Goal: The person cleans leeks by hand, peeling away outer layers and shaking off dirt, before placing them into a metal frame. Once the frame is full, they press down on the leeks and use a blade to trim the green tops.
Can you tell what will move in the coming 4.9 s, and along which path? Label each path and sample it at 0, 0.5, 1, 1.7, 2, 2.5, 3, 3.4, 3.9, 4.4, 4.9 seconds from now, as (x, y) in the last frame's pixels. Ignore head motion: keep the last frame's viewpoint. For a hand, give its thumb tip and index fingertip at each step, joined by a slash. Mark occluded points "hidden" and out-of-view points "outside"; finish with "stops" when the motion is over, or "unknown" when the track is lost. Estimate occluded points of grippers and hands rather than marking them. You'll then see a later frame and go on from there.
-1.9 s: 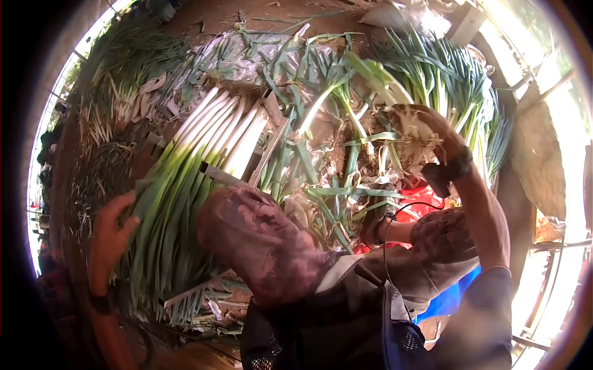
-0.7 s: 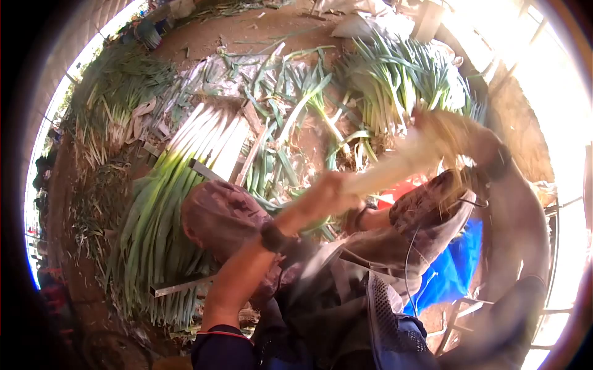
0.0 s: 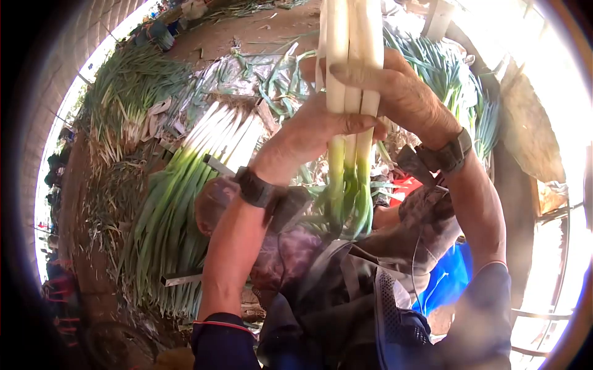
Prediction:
bunch of leeks: (350, 116) (330, 137) (345, 132) (365, 154) (336, 127) (349, 118) (240, 99) (183, 115) (60, 154) (144, 176) (187, 162)
left hand: (375, 118)/(381, 101) (346, 154)/(356, 133) (360, 140)/(360, 139) (378, 168)/(377, 164) (360, 138)/(361, 119) (383, 160)/(342, 86) (297, 106)/(273, 75) (216, 93)/(183, 64) unknown
right hand: (349, 64)/(328, 68) (369, 102)/(356, 97) (389, 27)/outside (444, 2)/outside (399, 98)/(388, 64) (329, 40)/(325, 35) (289, 107)/(291, 74) (315, 150)/(320, 150) (343, 168)/(337, 154) (323, 187)/(324, 181) (341, 155)/(343, 155)

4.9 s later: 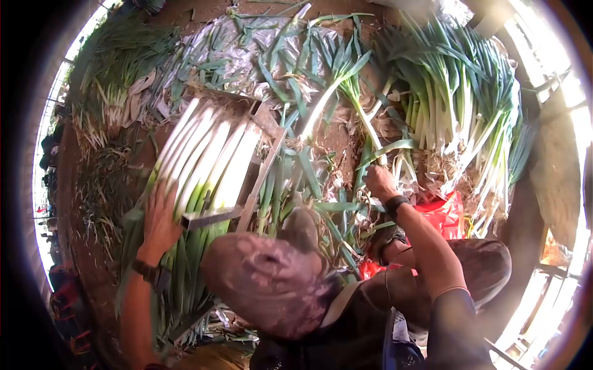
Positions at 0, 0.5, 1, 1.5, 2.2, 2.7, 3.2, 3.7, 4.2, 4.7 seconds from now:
bunch of leeks: (338, 85) (334, 83) (354, 88) (355, 79) (352, 123) (352, 158) (439, 116) (432, 285) (398, 239) (399, 247)
left hand: (180, 218)/(172, 180) (196, 208)/(176, 179) (194, 209)/(176, 180) (194, 209)/(176, 179) (195, 212)/(176, 180) (181, 214)/(172, 178) (187, 349)/(174, 331) (449, 312)/(466, 305) (411, 301)/(422, 285) (413, 308)/(426, 286)
right hand: (362, 174)/(364, 173) (304, 118)/(315, 126) (358, 124)/(365, 120) (371, 116)/(370, 113) (351, 166)/(355, 171) (371, 205)/(374, 204) (502, 133)/(501, 135) (502, 359)/(499, 355) unknown

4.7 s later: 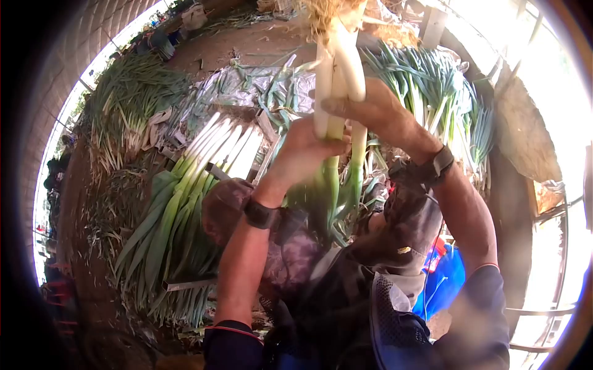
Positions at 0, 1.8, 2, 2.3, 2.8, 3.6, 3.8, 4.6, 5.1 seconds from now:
bunch of leeks: (339, 134) (327, 156) (320, 159) (316, 137) (368, 133) (353, 122) (361, 126) (229, 68) (47, 229)
left hand: (347, 143)/(347, 125) (338, 159)/(338, 156) (332, 157)/(330, 151) (332, 134)/(331, 124) (394, 152)/(391, 127) (359, 134)/(362, 119) (355, 137)/(362, 127) (246, 66)/(249, 52) (51, 225)/(41, 215)
right hand: (328, 101)/(323, 99) (331, 70)/(340, 72) (380, 45)/(374, 33) (341, 96)/(345, 70) (380, 60)/(335, 53) (346, 73)/(317, 35) (358, 76)/(326, 40) (358, 69)/(332, 55) (248, 151)/(239, 138)

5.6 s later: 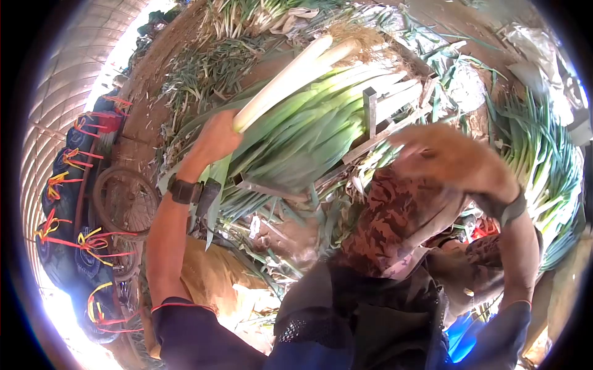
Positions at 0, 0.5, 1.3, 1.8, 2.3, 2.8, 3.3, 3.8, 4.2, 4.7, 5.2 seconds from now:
bunch of leeks: (241, 123) (254, 127) (340, 100) (353, 105) (341, 99) (332, 103) stops
left hand: (237, 129)/(240, 113) (254, 136)/(249, 125) (349, 110)/(345, 107) (371, 100)/(364, 98) (365, 95)/(362, 87) (386, 91)/(388, 84) (343, 118)/(350, 101) (311, 157)/(313, 134) (238, 164)/(240, 152) (252, 209)/(245, 191) (314, 145)/(310, 139)
right hand: (414, 171)/(396, 164) (276, 156)/(276, 141) (452, 128)/(442, 122) (418, 90)/(414, 79) (428, 78)/(422, 73) (408, 85)/(399, 73) (408, 92)/(402, 82) stops

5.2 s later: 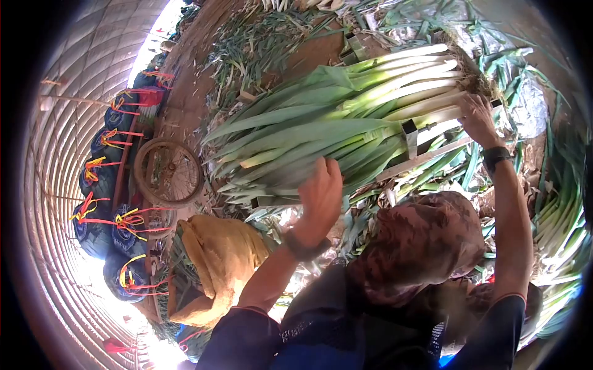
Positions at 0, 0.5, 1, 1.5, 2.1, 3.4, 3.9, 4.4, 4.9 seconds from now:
long green leek leaf: (292, 178) (323, 197) (401, 193) (401, 193) (401, 193) hidden hidden hidden hidden
left hand: (335, 175)/(331, 169) (422, 206)/(419, 203) (307, 164)/(301, 160) (277, 151)/(269, 154) (351, 187)/(353, 165) (419, 179)/(417, 174) (407, 189)/(406, 179) (356, 163)/(349, 131) (485, 250)/(515, 216)
right hand: (461, 113)/(457, 100) (461, 115)/(455, 96) (461, 115)/(458, 96) (460, 114)/(457, 97) (459, 118)/(457, 98) (461, 121)/(459, 96) (467, 121)/(459, 97) (465, 118)/(457, 101) (506, 221)/(510, 211)

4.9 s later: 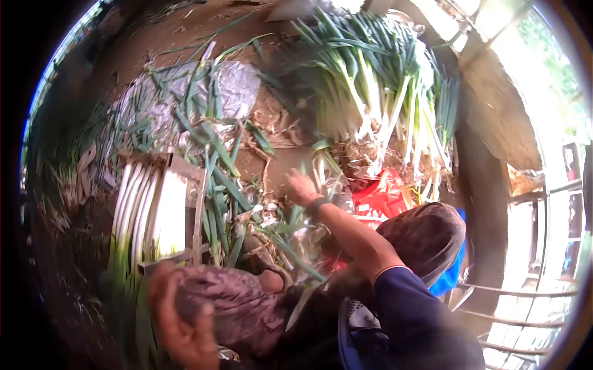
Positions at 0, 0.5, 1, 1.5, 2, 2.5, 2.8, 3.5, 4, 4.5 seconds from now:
small bunch of leeks: (354, 97) (355, 93) (314, 113) (272, 166) (308, 119) (340, 150) (317, 140) (312, 151) (303, 153) (294, 154)
single leek: hidden hidden hidden hidden hidden hidden (416, 97) (416, 97) (362, 90) (318, 117)
single leek: hidden hidden hidden hidden hidden hidden (424, 116) (422, 109) (386, 100) (361, 109)
left hand: (191, 306)/(163, 275) (322, 221)/(318, 202) (302, 206)/(286, 194) (290, 217)/(284, 214) (309, 194)/(302, 190) (326, 197)/(324, 200) (306, 192)/(304, 192) (315, 206)/(307, 202) (309, 210)/(300, 205) (302, 209)/(295, 205)
right hand: (290, 182)/(283, 173) (358, 133)/(368, 129) (312, 191)/(320, 187) (288, 249)/(297, 239) (401, 138)/(409, 136) (371, 140)/(372, 141) (314, 205)/(318, 192) (409, 134)/(423, 126) (372, 133)/(378, 131) (341, 145)/(342, 145)

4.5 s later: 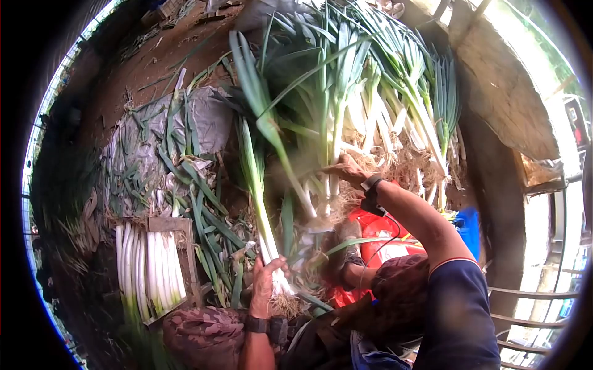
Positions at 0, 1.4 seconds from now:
single leek: (337, 125) (317, 94)
right hand: (323, 169)/(325, 167) (315, 137)/(322, 131)

